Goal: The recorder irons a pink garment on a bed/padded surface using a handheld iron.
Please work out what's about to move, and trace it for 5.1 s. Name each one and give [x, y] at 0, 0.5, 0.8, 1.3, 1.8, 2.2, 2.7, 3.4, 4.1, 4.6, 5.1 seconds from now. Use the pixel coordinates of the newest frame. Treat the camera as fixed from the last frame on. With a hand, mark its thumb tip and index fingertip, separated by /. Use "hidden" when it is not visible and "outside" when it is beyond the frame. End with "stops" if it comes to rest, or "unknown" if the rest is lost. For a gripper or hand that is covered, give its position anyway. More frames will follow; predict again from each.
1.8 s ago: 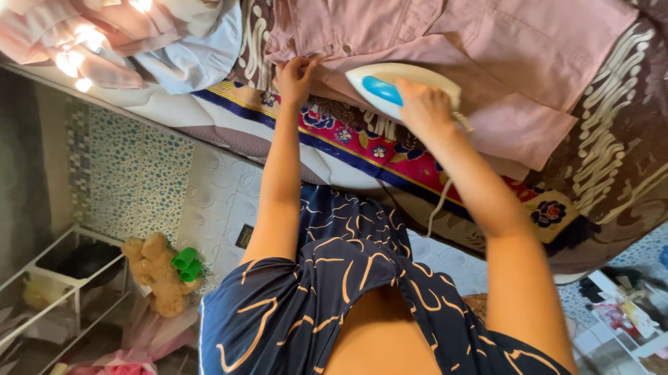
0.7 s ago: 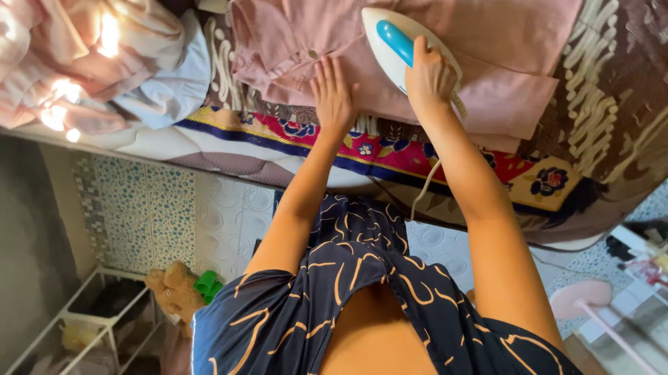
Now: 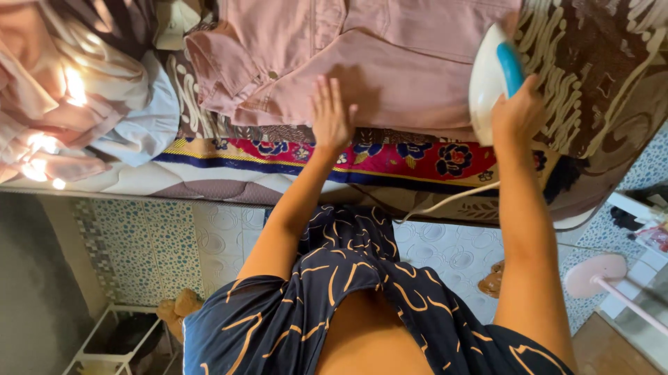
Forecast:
white and blue iron: [495, 81] [514, 92] [455, 85] [603, 73] [639, 24] outside outside outside stops
pink garment: [355, 63] [355, 63] [355, 63] [355, 63] [355, 63] [355, 63] [355, 63] [380, 30] [367, 64] [382, 64] [368, 61]
left hand: [351, 100]/[326, 75] [385, 80]/[378, 49] [381, 64]/[372, 35] [385, 61]/[374, 31] [393, 39]/[394, 20] [398, 35]/[400, 14] outside outside [264, 45]/[248, 49] outside [320, 142]/[324, 120]
right hand: [511, 91]/[527, 81] [507, 95]/[525, 94] [434, 82]/[454, 78] [585, 71]/[607, 69] [583, 43]/[596, 52] [609, 37]/[637, 58] [595, 57]/[619, 70] outside [470, 100]/[479, 91] [438, 86]/[454, 74] [346, 132]/[371, 70]

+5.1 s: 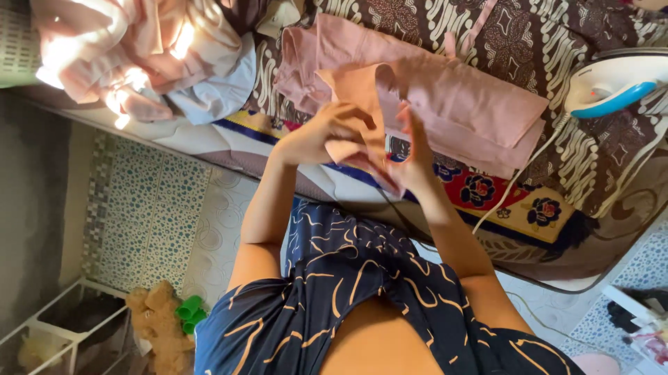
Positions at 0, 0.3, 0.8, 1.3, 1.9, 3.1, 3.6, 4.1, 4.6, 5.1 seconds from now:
white and blue iron: [616, 85] [616, 85] [616, 85] [616, 85] [616, 85] [578, 88] [366, 99] [323, 123] [312, 123] [308, 113]
pink garment: [407, 102] [389, 119] [376, 120] [375, 113] [412, 126] [388, 125] [363, 121] [362, 120] [365, 115] [366, 114]
left hand: [354, 151]/[364, 133] [337, 198]/[349, 181] [317, 214]/[319, 206] [311, 216]/[311, 208] [373, 66]/[349, 79] [326, 171]/[319, 170] [306, 186]/[296, 186] [305, 120]/[304, 122] [304, 123]/[302, 124] [308, 126]/[305, 125]
right hand: [373, 153]/[409, 109] [356, 192]/[360, 176] [327, 218]/[329, 193] [321, 226]/[320, 211] [526, 170]/[520, 162] [574, 95]/[602, 84] [390, 82]/[395, 68] [338, 107]/[350, 94] [331, 113]/[339, 97] [326, 104]/[338, 90]

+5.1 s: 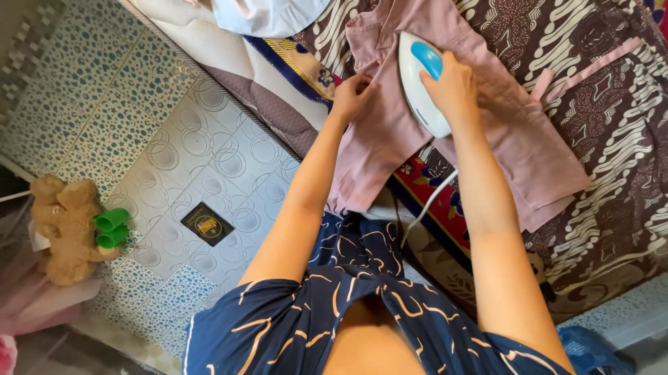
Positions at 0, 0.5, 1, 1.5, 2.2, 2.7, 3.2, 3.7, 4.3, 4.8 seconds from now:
white and blue iron: [426, 81] [428, 95] [434, 119] [457, 173] [617, 246] [636, 242] outside [666, 213] outside outside
pink garment: [454, 109] [463, 113] [469, 105] [469, 117] [493, 148] [510, 155] [516, 145] [525, 152] [525, 138] [506, 124]
left hand: [376, 85]/[370, 81] [374, 98]/[368, 93] [367, 101]/[363, 97] [360, 98]/[351, 92] [401, 138]/[403, 142] [434, 132]/[436, 134] [427, 144]/[427, 146] [439, 139]/[439, 145] [444, 129]/[443, 142] [485, 113]/[478, 106]
right hand: [423, 75]/[444, 67] [417, 89]/[437, 82] [407, 111]/[424, 102] [433, 168]/[445, 153] [582, 241]/[603, 257] [601, 234]/[616, 244] [614, 231]/[634, 245] [644, 199]/[662, 215] [428, 195]/[456, 176] [450, 137]/[443, 137]

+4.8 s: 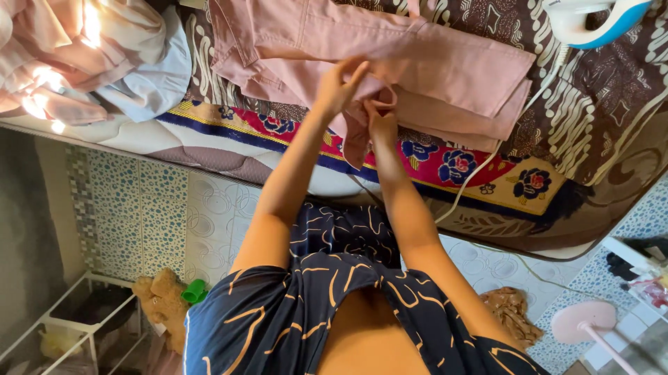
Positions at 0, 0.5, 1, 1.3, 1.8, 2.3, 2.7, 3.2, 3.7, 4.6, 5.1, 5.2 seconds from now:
pink garment: [371, 71] [377, 82] [380, 83] [379, 88] [370, 103] [369, 99] [380, 91] [380, 91] [380, 91] [350, 69] [307, 67] [307, 65]
left hand: [366, 67]/[367, 59] [312, 34]/[287, 43] [286, 46]/[277, 34] [281, 32]/[275, 24] [260, 9]/outside outside [390, 101]/[402, 70] [317, 31]/[291, 1] [353, 55]/[330, 23] [442, 78]/[435, 44] [341, 44]/[352, 21] [314, 45]/[334, 24]
right hand: [369, 101]/[371, 102] [481, 117]/[475, 119] [468, 151]/[475, 143] [519, 119]/[522, 115] [477, 78]/[482, 75] [483, 78]/[488, 92] [409, 104]/[418, 83] [473, 109]/[507, 97] [460, 113]/[494, 99] [434, 126]/[441, 97] [363, 85]/[383, 56] [354, 89]/[374, 57]

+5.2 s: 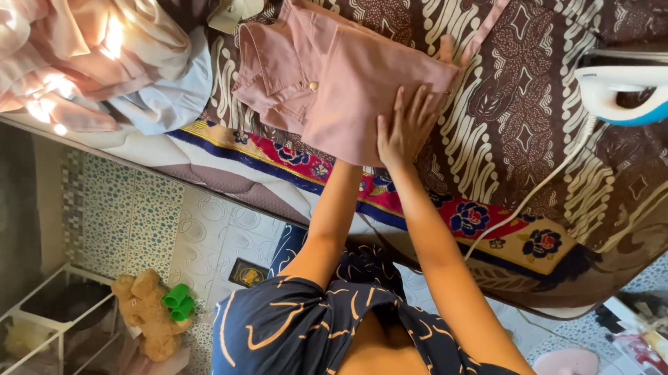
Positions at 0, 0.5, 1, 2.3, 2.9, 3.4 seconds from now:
pink garment: [347, 87] [348, 86] [346, 82] [343, 93] [348, 98] [285, 65]
left hand: [356, 70]/[375, 51] [326, 90]/[327, 75] [301, 74]/[300, 63] [304, 81]/[297, 61] [351, 73]/[343, 38] [313, 72]/[304, 50]
right hand: [381, 113]/[404, 85] [368, 112]/[394, 85] [367, 112]/[389, 85] [444, 71]/[452, 68] [398, 107]/[431, 94] [331, 104]/[335, 97]

